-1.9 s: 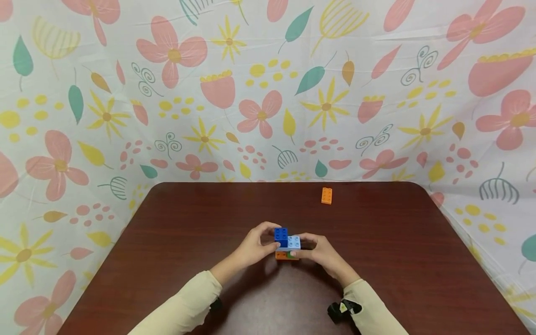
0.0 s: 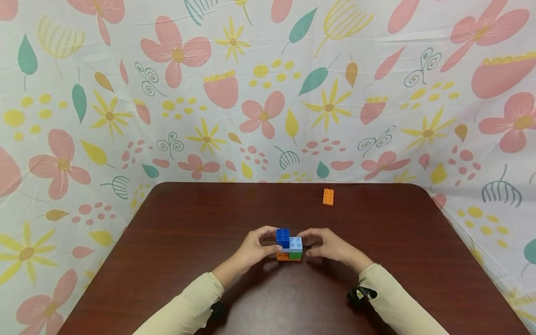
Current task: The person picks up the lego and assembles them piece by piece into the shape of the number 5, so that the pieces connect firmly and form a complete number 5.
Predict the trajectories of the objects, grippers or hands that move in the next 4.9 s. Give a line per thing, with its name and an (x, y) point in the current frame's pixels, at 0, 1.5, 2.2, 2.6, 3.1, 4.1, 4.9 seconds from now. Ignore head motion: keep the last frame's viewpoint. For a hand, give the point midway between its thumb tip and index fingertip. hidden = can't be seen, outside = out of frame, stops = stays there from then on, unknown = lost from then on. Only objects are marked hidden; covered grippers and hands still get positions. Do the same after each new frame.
right hand: (310, 245) (337, 193) (339, 193) (338, 195) stops

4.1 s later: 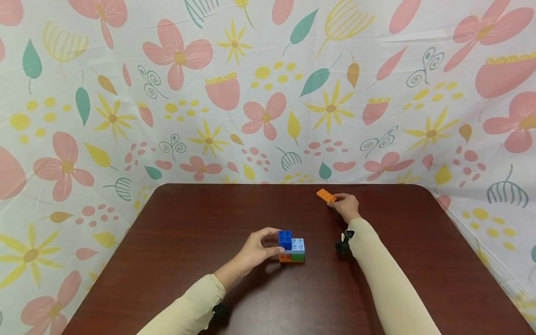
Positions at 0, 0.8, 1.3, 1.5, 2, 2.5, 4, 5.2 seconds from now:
flat orange lego plate: (327, 196) (325, 196) (325, 196) (325, 196) (323, 197) (321, 199) (307, 209) (303, 212)
right hand: (341, 200) (341, 198) (341, 199) (340, 199) (338, 199) (336, 201) (324, 211) (316, 214)

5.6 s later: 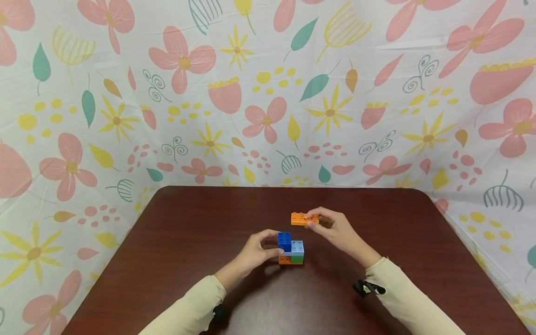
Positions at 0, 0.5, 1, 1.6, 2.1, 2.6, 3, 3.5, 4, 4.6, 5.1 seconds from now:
flat orange lego plate: (305, 219) (303, 220) (298, 223) (293, 231) (292, 234) stops
right hand: (315, 221) (312, 224) (308, 228) (302, 236) (298, 240) (297, 241) (296, 242) (297, 242) (296, 242) (296, 242) (299, 236)

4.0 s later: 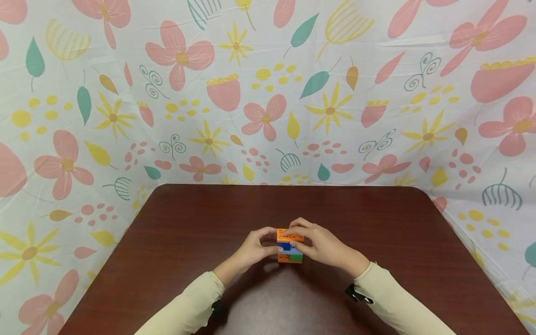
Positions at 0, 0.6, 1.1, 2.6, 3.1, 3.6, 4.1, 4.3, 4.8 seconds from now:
dark blue lego brick: (284, 247) (284, 246) (284, 246) hidden (285, 245) (284, 239) (284, 230) (284, 225) (283, 216)
light blue, green and orange lego stack: (291, 255) (291, 256) (292, 255) (292, 255) (291, 255) (291, 251) (291, 246) (291, 242) (290, 236)
flat orange lego plate: (291, 235) (290, 235) (291, 235) (291, 235) (290, 233) (290, 227) (291, 218) (290, 213) (289, 205)
right hand: (296, 241) (295, 241) (299, 236) (307, 247) (307, 251) (306, 247) (307, 240) (308, 237) (307, 231)

